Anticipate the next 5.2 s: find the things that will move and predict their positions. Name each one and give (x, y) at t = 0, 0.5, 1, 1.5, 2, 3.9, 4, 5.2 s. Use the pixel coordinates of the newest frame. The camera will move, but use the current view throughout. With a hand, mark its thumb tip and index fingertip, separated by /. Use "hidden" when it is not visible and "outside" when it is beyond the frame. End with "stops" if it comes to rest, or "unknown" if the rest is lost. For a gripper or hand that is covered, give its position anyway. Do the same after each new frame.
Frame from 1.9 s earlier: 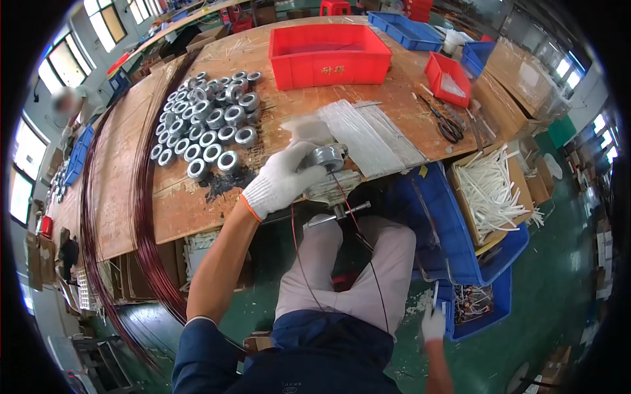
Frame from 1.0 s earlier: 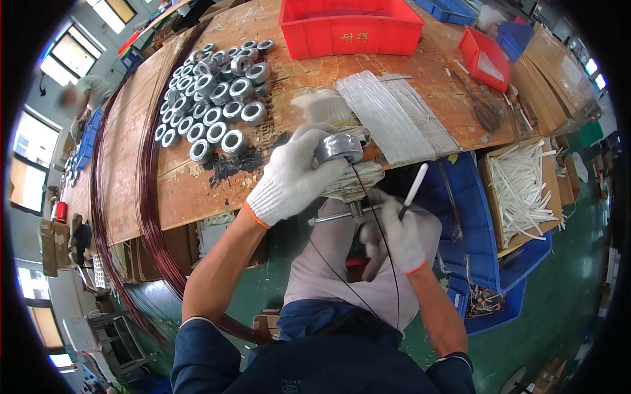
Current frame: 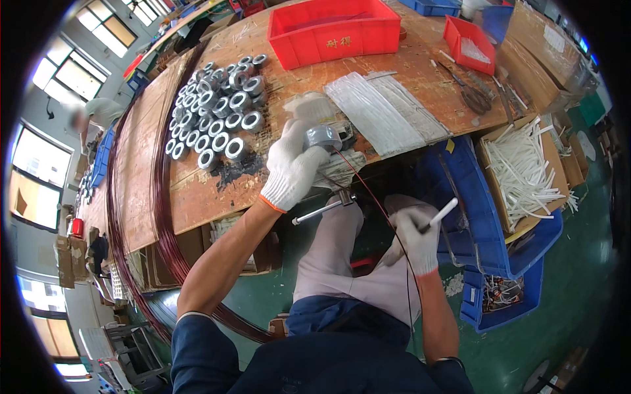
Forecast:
white-tipped winding hook tool: (426, 228) (302, 252) (405, 229) (283, 253) (294, 47) (412, 354) (417, 359) (343, 167)
strand of dark red copper wire: (393, 229) (359, 240) (388, 234) (357, 166) (318, 93) (372, 235) (372, 234) (188, 134)
left hand: (325, 154)/(315, 136) (323, 152)/(318, 134) (328, 150)/(319, 132) (330, 156)/(326, 135) (314, 139)/(331, 146) (240, 21)/(237, 30) (239, 29)/(227, 36) (267, 68)/(303, 69)
right hand: (396, 219)/(392, 223) (295, 237)/(287, 256) (389, 207)/(377, 205) (267, 247)/(286, 243) (298, 44)/(293, 44) (406, 367)/(418, 362) (410, 373)/(421, 369) (350, 195)/(348, 197)

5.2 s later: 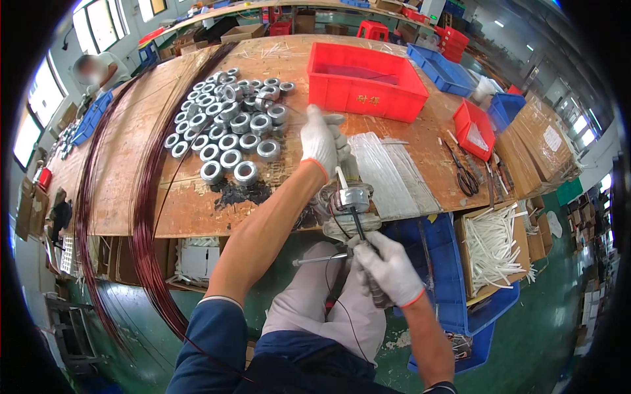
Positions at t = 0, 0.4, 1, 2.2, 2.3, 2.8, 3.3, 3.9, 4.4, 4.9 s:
white-tipped winding hook tool: (358, 225) (372, 290) outside outside (362, 325) (354, 267) (387, 352) (358, 281) (371, 315) (349, 274)
strand of dark red copper wire: (202, 138) (322, 163) (360, 300) (375, 288) (314, 71) (298, 105) (364, 76) (376, 109) (433, 74) (355, 169)
left hand: (308, 106)/(339, 120) (243, 70)/(257, 91) (271, 96)/(324, 111) (361, 97)/(377, 128) (335, 73)/(359, 107) (338, 132)/(341, 139) (399, 103)/(396, 130) (356, 130)/(351, 131) (417, 107)/(405, 112) (374, 136)/(360, 133)
right hand: (361, 251)/(355, 250) (366, 318)/(367, 317) outside outside (357, 354)/(353, 356) (357, 293)/(350, 302) (381, 374)/(375, 376) (355, 311)/(345, 319) (370, 338)/(362, 348) (351, 295)/(339, 305)

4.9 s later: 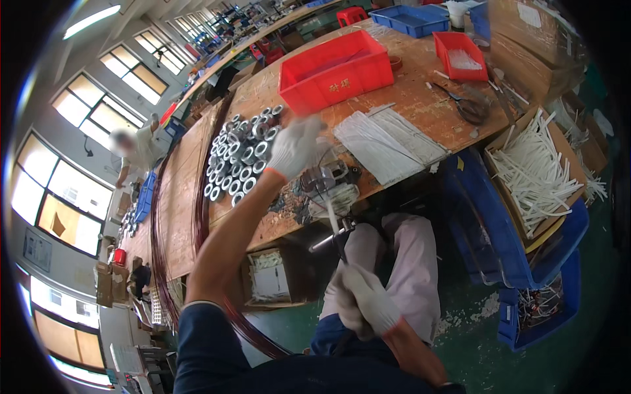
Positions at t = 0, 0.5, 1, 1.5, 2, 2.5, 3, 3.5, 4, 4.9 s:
white-tipped winding hook tool: (340, 247) (398, 309) (326, 224) (402, 327) (319, 218) (384, 342) (409, 326) (399, 309) (354, 257) (367, 292)
strand of dark red copper wire: (325, 153) (379, 103) (365, 122) (451, 190) (376, 119) (373, 278) (387, 289) (402, 274) (331, 149) (356, 241)
left hand: (320, 119)/(320, 121) (367, 87)/(367, 93) (314, 126)/(310, 126) (403, 167)/(399, 159) (322, 119)/(314, 127) (358, 255)/(371, 240) (376, 265)/(367, 257) (390, 277)/(381, 265) (343, 98)/(347, 112) (338, 221)/(354, 214)
right hand: (346, 267)/(338, 279) (397, 329)/(391, 339) (323, 238)/(313, 252) (404, 342)/(399, 355) (318, 231)/(313, 246) (389, 356)/(386, 371) (412, 341)/(406, 353) (403, 322)/(397, 335) (361, 279)/(351, 289) (383, 307)/(370, 321)

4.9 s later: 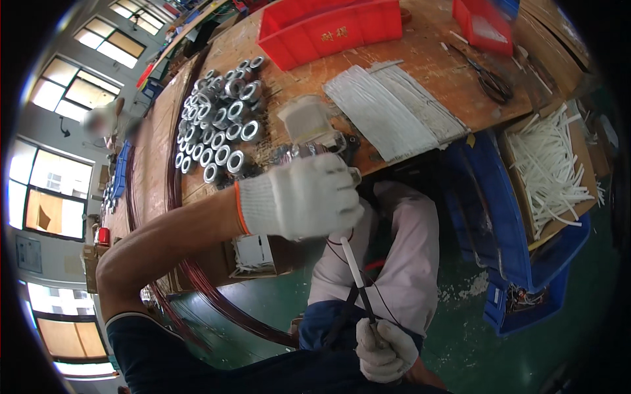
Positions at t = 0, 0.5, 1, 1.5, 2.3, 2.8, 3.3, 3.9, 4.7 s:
silver toroidal ring core: (298, 155) (298, 155) (298, 155) (298, 155) (316, 155) (312, 155) (275, 115) (292, 133) (309, 152)
white-tipped winding hook tool: (367, 302) (404, 323) (378, 251) (371, 266) (464, 198) (344, 223) (416, 202) (446, 222) (420, 249)
strand of dark red copper wire: (355, 236) (383, 279) (450, 141) (406, 157) (406, 157) (425, 159) (391, 109) (387, 203) (411, 111)
metal vise handle: (322, 229) (322, 229) (322, 229) (322, 229) (322, 229) (324, 226) (363, 223) (368, 217) (374, 210)
left hand: (334, 213)/(355, 207) (397, 247)/(400, 240) (452, 141)/(433, 132) (327, 175)/(314, 141) (321, 175)/(306, 143) (324, 176)/(310, 144) (305, 139)/(289, 123) (356, 201)/(352, 167) (320, 141)/(315, 129)
right hand: (385, 319)/(371, 341) (409, 338)/(400, 351) (372, 272)/(374, 268) (344, 289)/(340, 297) (459, 197)/(464, 195) (304, 221)/(301, 231) (395, 206)/(403, 172) (411, 223)/(414, 218) (374, 235)/(353, 237)

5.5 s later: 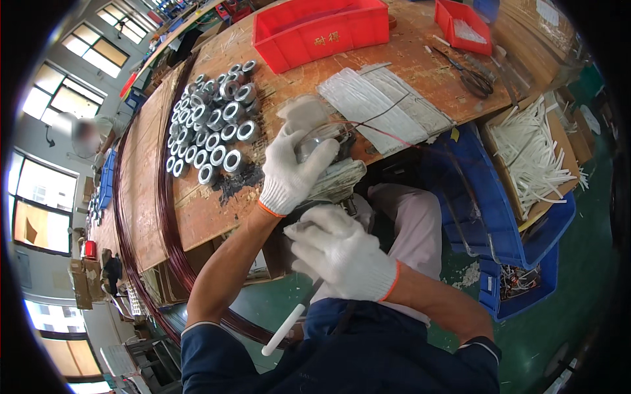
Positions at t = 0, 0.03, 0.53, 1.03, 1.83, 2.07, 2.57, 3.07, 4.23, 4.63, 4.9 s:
white-tipped winding hook tool: (313, 291) (317, 289) (349, 218) (206, 129) (371, 218) (375, 218) (357, 171) (411, 325) (347, 180) (394, 301) outside
strand of dark red copper wire: (389, 135) (388, 134) (421, 137) (348, 111) (244, 90) (245, 51) (263, 48) (282, 106) (191, 135) (266, 120) (311, 294)
left hand: (328, 144)/(319, 146) (326, 144)/(318, 146) (316, 137)/(314, 133) (274, 134)/(293, 131) (228, 104)/(246, 120) (248, 80)/(267, 94) (259, 66)/(278, 82) (218, 77)/(222, 85) (247, 79)/(276, 70) (152, 105)/(169, 106) (321, 194)/(269, 147)
right hand: (303, 266)/(303, 246) (310, 258)/(310, 237) (337, 216)/(327, 228) (141, 100)/(151, 60) (369, 242)/(378, 235) (374, 240)/(380, 237) (366, 204)/(372, 183) (396, 353)/(407, 349) (354, 210)/(362, 210) (386, 330)/(394, 327) outside

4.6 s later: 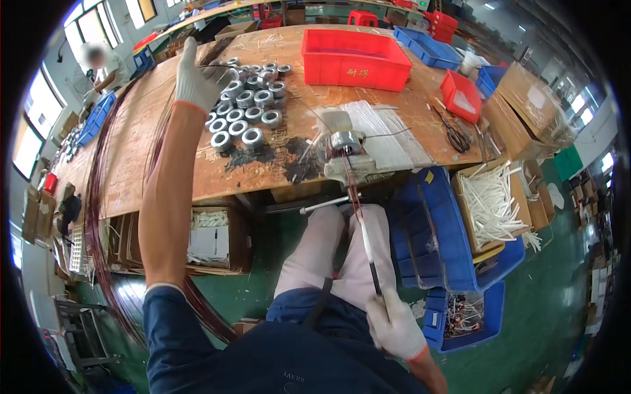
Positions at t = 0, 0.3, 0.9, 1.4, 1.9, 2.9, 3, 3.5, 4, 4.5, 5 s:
white-tipped winding hook tool: (376, 279) outside (350, 175) (379, 294) (360, 243) (364, 369) (364, 290) (343, 189) (404, 375) (338, 175) (403, 347)
strand of dark red copper wire: (311, 110) (299, 288) (229, 80) (326, 120) (219, 49) (312, 95) (182, 43) (292, 27) (364, 252) (334, 68) (390, 245)
left hand: (223, 53)/(231, 64) (358, 162)/(325, 123) (291, 70)/(320, 79) (310, 113)/(291, 99) (291, 57)/(319, 69) (326, 65)/(346, 81) (311, 37)/(337, 58) (326, 79)/(327, 89) (392, 121)/(378, 106) (334, 81)/(318, 84) (378, 215)/(381, 192)
right hand: (367, 305)/(372, 306) outside (347, 192)/(344, 203) (373, 319)/(376, 325) (359, 271)/(360, 282) (372, 391)/(370, 378) (360, 317)/(360, 313) (341, 204)/(336, 209) (404, 390)/(403, 380) (333, 190)/(324, 202) (403, 361)/(398, 360)

